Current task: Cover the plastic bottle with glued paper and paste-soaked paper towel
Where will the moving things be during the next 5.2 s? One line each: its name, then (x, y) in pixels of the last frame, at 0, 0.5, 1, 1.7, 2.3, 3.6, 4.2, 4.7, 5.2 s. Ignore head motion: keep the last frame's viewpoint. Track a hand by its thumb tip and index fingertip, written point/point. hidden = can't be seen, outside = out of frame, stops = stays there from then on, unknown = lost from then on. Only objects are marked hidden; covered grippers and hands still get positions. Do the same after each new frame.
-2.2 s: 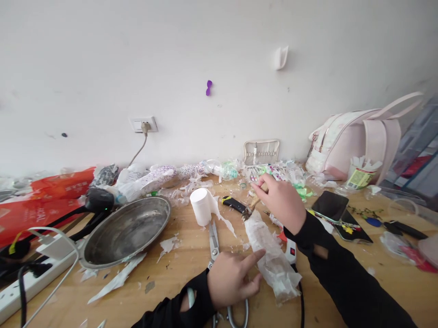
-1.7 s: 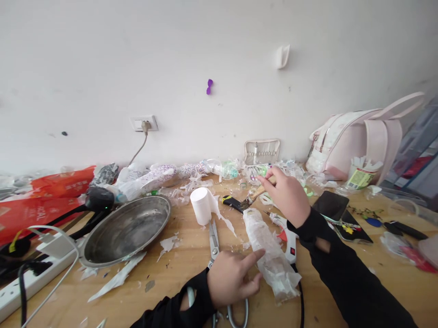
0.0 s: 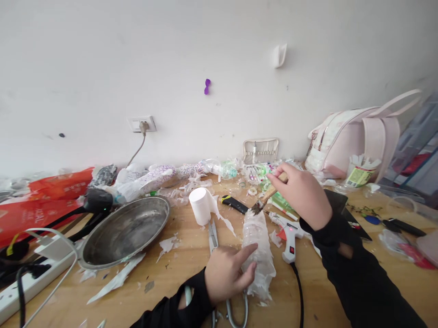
wooden-handled paintbrush: (268, 194) (265, 195) (269, 206) (294, 220) (290, 228) (266, 191) (156, 229) stops
paper-covered plastic bottle: (259, 252) (260, 252) (261, 252) (260, 252) (261, 252) (261, 252) (270, 266) (286, 282) (286, 282)
white paper towel sheet: hidden hidden hidden hidden hidden hidden hidden (257, 247) (262, 284)
left hand: (253, 265)/(257, 247) (255, 266)/(260, 247) (257, 268)/(260, 247) (256, 268)/(257, 251) (255, 269)/(260, 253) (257, 270)/(261, 250) (252, 265)/(255, 263) (217, 205)/(224, 185) (234, 216)/(224, 186)
right hand: (271, 176)/(277, 181) (267, 178)/(273, 182) (265, 189)/(276, 193) (290, 201)/(303, 208) (289, 205)/(300, 212) (271, 189)/(271, 190) (178, 225)/(168, 210) (277, 274)/(264, 200) (286, 238)/(285, 214)

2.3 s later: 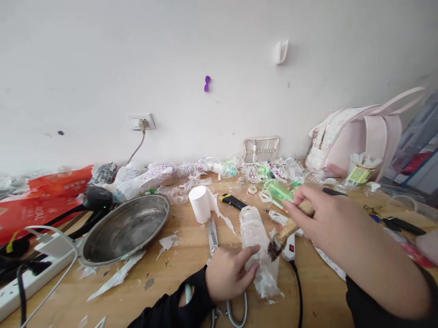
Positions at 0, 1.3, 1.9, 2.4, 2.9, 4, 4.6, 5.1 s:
wooden-handled paintbrush: (289, 227) (266, 189) (155, 227) stops
paper-covered plastic bottle: (260, 251) (261, 250) (270, 264) (286, 281) stops
white paper towel sheet: hidden hidden hidden (256, 246) (261, 284) (261, 229) (261, 216) (282, 254)
left hand: (255, 267)/(260, 251) (256, 268)/(261, 248) (251, 263)/(254, 261) (217, 203)/(223, 183) (234, 215)/(223, 184) (246, 199)/(238, 185) (238, 187)/(241, 185) (259, 233)/(250, 229)
right hand: (289, 204)/(300, 210) (271, 187)/(271, 189) (177, 223)/(167, 208) (277, 274)/(264, 198) (286, 237)/(286, 213) (270, 183)/(269, 185) (285, 176)/(286, 182) (300, 221)/(301, 227)

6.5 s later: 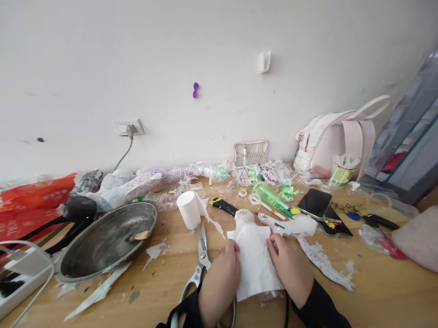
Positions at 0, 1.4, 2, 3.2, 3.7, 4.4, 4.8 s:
paper-covered plastic bottle: (245, 221) (250, 252) (231, 234) (237, 241) (239, 231) (237, 220) (249, 208)
white paper towel sheet: (255, 261) (251, 257) (234, 240) (238, 250) (240, 241) (238, 228) (247, 216)
left hand: (229, 255)/(238, 253) (248, 240)/(237, 227) (228, 224)/(231, 212) (216, 218)/(230, 212) (229, 224)/(235, 213) (232, 228)/(225, 214) (233, 226)/(231, 233)
right hand: (271, 239)/(269, 246) (250, 246)/(254, 229) (234, 236)/(234, 207) (254, 212)/(237, 205) (248, 218)/(242, 209) (239, 223)/(238, 215) (252, 212)/(248, 213)

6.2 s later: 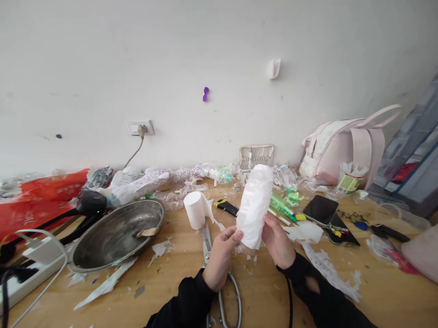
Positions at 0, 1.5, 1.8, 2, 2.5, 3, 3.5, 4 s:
paper-covered plastic bottle: (255, 207) (249, 219) (246, 218) (245, 218) (240, 218) (243, 210) (236, 212) (242, 210)
white paper towel sheet: (253, 215) (248, 227) (246, 224) (245, 224) (240, 224) (242, 218) (237, 218) (242, 217)
left hand: (243, 230)/(247, 227) (258, 260)/(263, 245) (260, 255)/(259, 232) (259, 257)/(259, 237) (249, 255)/(260, 259) (252, 246)/(254, 236) (249, 249)/(252, 248) (251, 252)/(252, 235)
right hand: (263, 214)/(254, 207) (256, 229)/(246, 223) (248, 228)/(243, 217) (248, 231)/(244, 217) (250, 237)/(238, 229) (245, 234)/(245, 217) (246, 234)/(241, 216) (253, 228)/(247, 210)

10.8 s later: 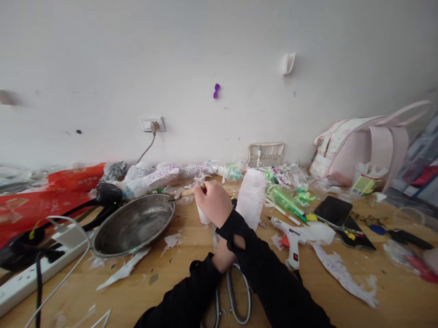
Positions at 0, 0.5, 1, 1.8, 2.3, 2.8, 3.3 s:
wooden-handled paintbrush: (188, 192) (187, 199) (185, 188) (268, 196) (288, 171) (315, 156) (272, 166)
paper-covered plastic bottle: hidden hidden (247, 198) (248, 203) (249, 205) (243, 201) (214, 198)
white paper towel sheet: hidden hidden (247, 202) (247, 211) (248, 213) (243, 209) (214, 206)
right hand: (197, 188)/(199, 199) (193, 193)/(199, 203) (197, 179)/(208, 192) (281, 184)/(297, 194) (312, 167)/(326, 182) (351, 155)/(358, 176) (306, 155)/(311, 171)

